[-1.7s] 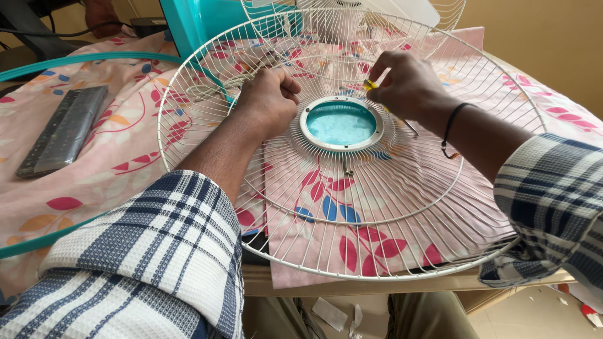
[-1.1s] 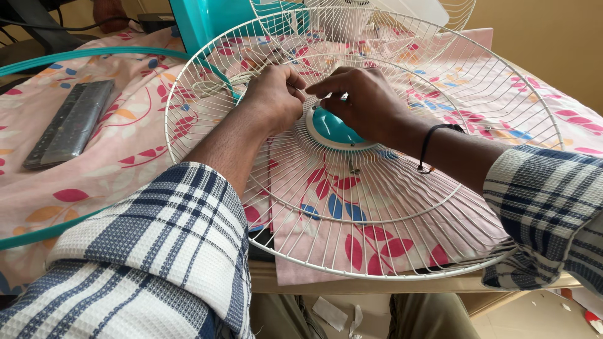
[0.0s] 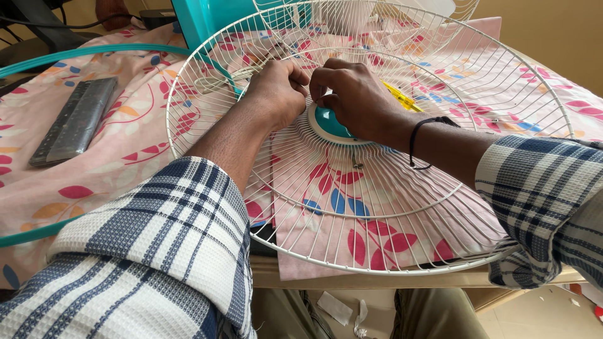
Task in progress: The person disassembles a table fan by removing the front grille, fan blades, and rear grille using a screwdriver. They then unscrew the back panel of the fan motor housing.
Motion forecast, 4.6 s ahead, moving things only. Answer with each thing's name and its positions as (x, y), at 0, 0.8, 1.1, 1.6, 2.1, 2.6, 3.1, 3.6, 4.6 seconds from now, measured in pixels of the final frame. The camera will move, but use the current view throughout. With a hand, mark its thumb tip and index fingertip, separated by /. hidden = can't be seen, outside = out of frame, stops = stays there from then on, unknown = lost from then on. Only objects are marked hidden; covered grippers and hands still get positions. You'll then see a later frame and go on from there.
white wire front fan grille: (362, 134) (358, 134) (355, 134) (340, 129) (335, 126) (332, 126) (329, 127) (332, 128) (338, 126)
left hand: (298, 106)/(307, 82) (321, 111)/(306, 88) (315, 119)/(307, 102) (311, 117)/(304, 103) (311, 113)/(304, 96) (310, 114)/(304, 96) (311, 114)/(301, 94) (310, 118)/(298, 96) (342, 130)/(319, 103)
right hand: (322, 103)/(318, 98) (340, 61)/(345, 59) (370, 51)/(375, 43) (465, 88)/(458, 86) (548, 112)/(551, 106) (496, 124)/(513, 88) (568, 81)/(564, 74) (412, 77)/(414, 70) (406, 110)/(406, 106)

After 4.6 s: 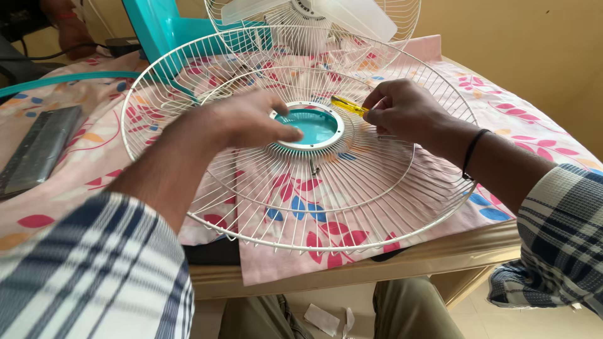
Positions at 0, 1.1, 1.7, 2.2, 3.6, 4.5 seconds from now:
white wire front fan grille: (301, 135) (295, 132) (246, 99) (256, 97) (312, 76) (332, 60)
yellow-handled screwdriver: (354, 108) (366, 98) outside (400, 106) (483, 108) (496, 123)
left hand: (304, 138)/(284, 114) (324, 152)/(293, 137) (287, 134)/(256, 121) (283, 109)/(252, 122) (275, 91)/(252, 70) (297, 130)/(267, 128)
right hand: (366, 115)/(367, 111) (374, 121)/(375, 106) (451, 28)/(461, 26) (388, 122)/(390, 125) (462, 99)/(455, 106) (486, 99)/(476, 113)

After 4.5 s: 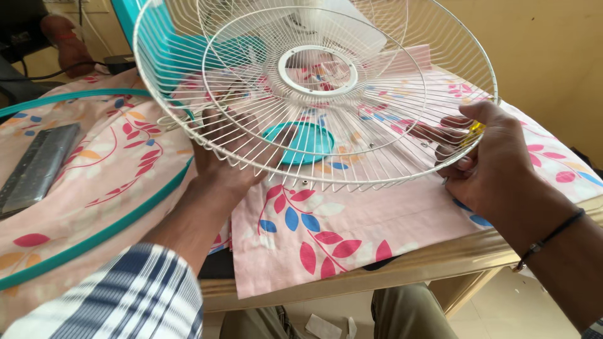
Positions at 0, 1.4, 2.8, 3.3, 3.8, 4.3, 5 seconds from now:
white wire front fan grille: (318, 75) (279, 84) (195, 101) (153, 99) (127, 103) (111, 115) (90, 161)
yellow-handled screwdriver: (474, 132) (447, 130) (368, 135) (327, 125) (287, 108) (270, 116) (218, 149)
round teal grille cap: (299, 143) (269, 96) (170, 111) (144, 115) (121, 151) (131, 164) (131, 164)
left hand: (286, 143)/(257, 142) (225, 62)/(278, 70) (132, 87)/(181, 77) (89, 112)/(124, 106) (89, 158)/(106, 152) outside/(0, 189) outside
right hand: (465, 109)/(456, 122) (442, 101)/(427, 117) (360, 126)/(364, 135) (329, 120)/(334, 122) (300, 102)/(303, 109) (289, 109)/(294, 120) (244, 107)/(249, 133)

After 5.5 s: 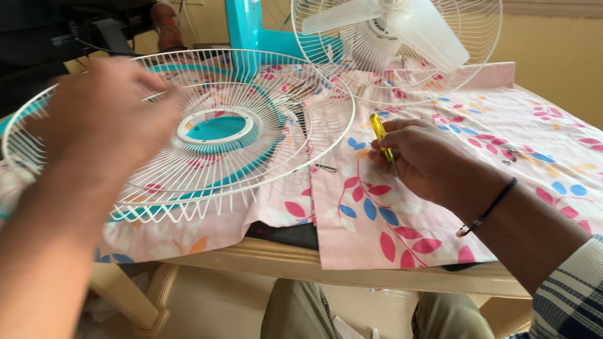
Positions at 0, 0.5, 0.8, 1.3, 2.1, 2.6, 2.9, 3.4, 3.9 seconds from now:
white wire front fan grille: (203, 130) (189, 137) (141, 128) (156, 124) stops
yellow-handled screwdriver: (382, 139) (394, 137) (367, 143) (361, 144) stops
table fan with rear grille: (384, 36) (384, 36) (384, 36) (384, 36) (384, 36) (400, 40) (406, 41) (413, 42) (415, 42)
translucent white fan blades: (398, 14) (398, 14) (398, 14) (398, 14) (398, 14) (398, 14) (398, 14) (419, 21) (421, 17)
left hand: (180, 99)/(157, 92) (320, 161)/(305, 146) (257, 147)/(257, 134) (303, 127)/(293, 91) (391, 106)/(364, 91) (374, 125)/(352, 110) (355, 134)/(352, 120) (364, 127)/(340, 113) (350, 73)/(339, 90)
right hand: (376, 139)/(376, 132) (394, 143)/(392, 126) (368, 149)/(361, 137) (360, 162)/(353, 145) (438, 112)/(424, 93) (424, 114)/(432, 97) (421, 120)/(437, 111) (446, 115)/(448, 106) (442, 125)/(444, 117)

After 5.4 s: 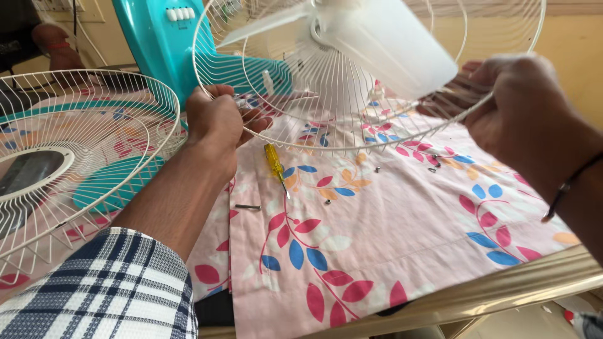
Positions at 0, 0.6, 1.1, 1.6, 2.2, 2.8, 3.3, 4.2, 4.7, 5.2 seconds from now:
white wire front fan grille: (33, 171) (33, 171) (33, 171) (33, 171) (33, 171) (41, 162) (69, 122) (85, 127) stops
table fan with rear grille: (344, 57) (336, 49) (347, 65) (367, 79) (364, 85) (356, 78) (353, 67) (365, 78) (362, 71) (370, 80)
translucent white fan blades: (344, 17) (342, 20) (355, 22) (372, 42) (364, 48) (353, 46) (349, 38) (359, 49) (353, 36) (355, 49)
left hand: (228, 109)/(230, 90) (235, 88)/(233, 73) (219, 104)/(224, 94) (250, 155)/(246, 151) (183, 134)/(153, 123) (177, 138)/(170, 127) (193, 119)/(184, 108) (257, 85)/(241, 70) (333, 43)/(279, 50) (320, 21)/(308, 48)
right hand: (474, 68)/(459, 64) (449, 64)/(432, 61) (482, 101)/(461, 87) (509, 139)/(496, 113) (517, 129)/(504, 114) (501, 129)/(496, 113) (473, 117)/(475, 101) (478, 131)/(480, 112) (511, 22)/(507, 16) (376, 25)/outside

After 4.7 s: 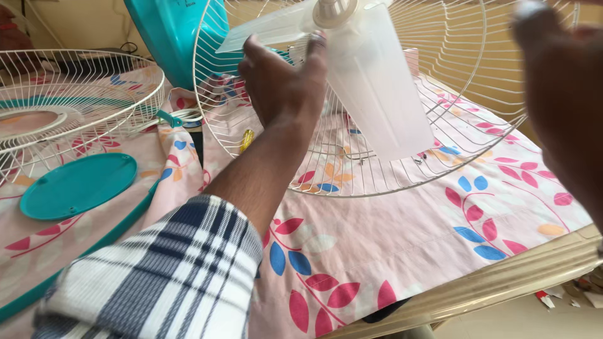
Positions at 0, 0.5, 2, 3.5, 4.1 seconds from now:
table fan with rear grille: (349, 66) (356, 76) (367, 85) (359, 81) (373, 74)
translucent white fan blades: (339, 28) (340, 42) (351, 52) (334, 47) (345, 46)
left hand: (318, 35)/(260, 40) (304, 11)/(291, 39) (314, 42)/(311, 55) (332, 55)/(351, 71) (314, 15)/(302, 45)
right hand: (504, 19)/(499, 12) (364, 18)/outside unknown

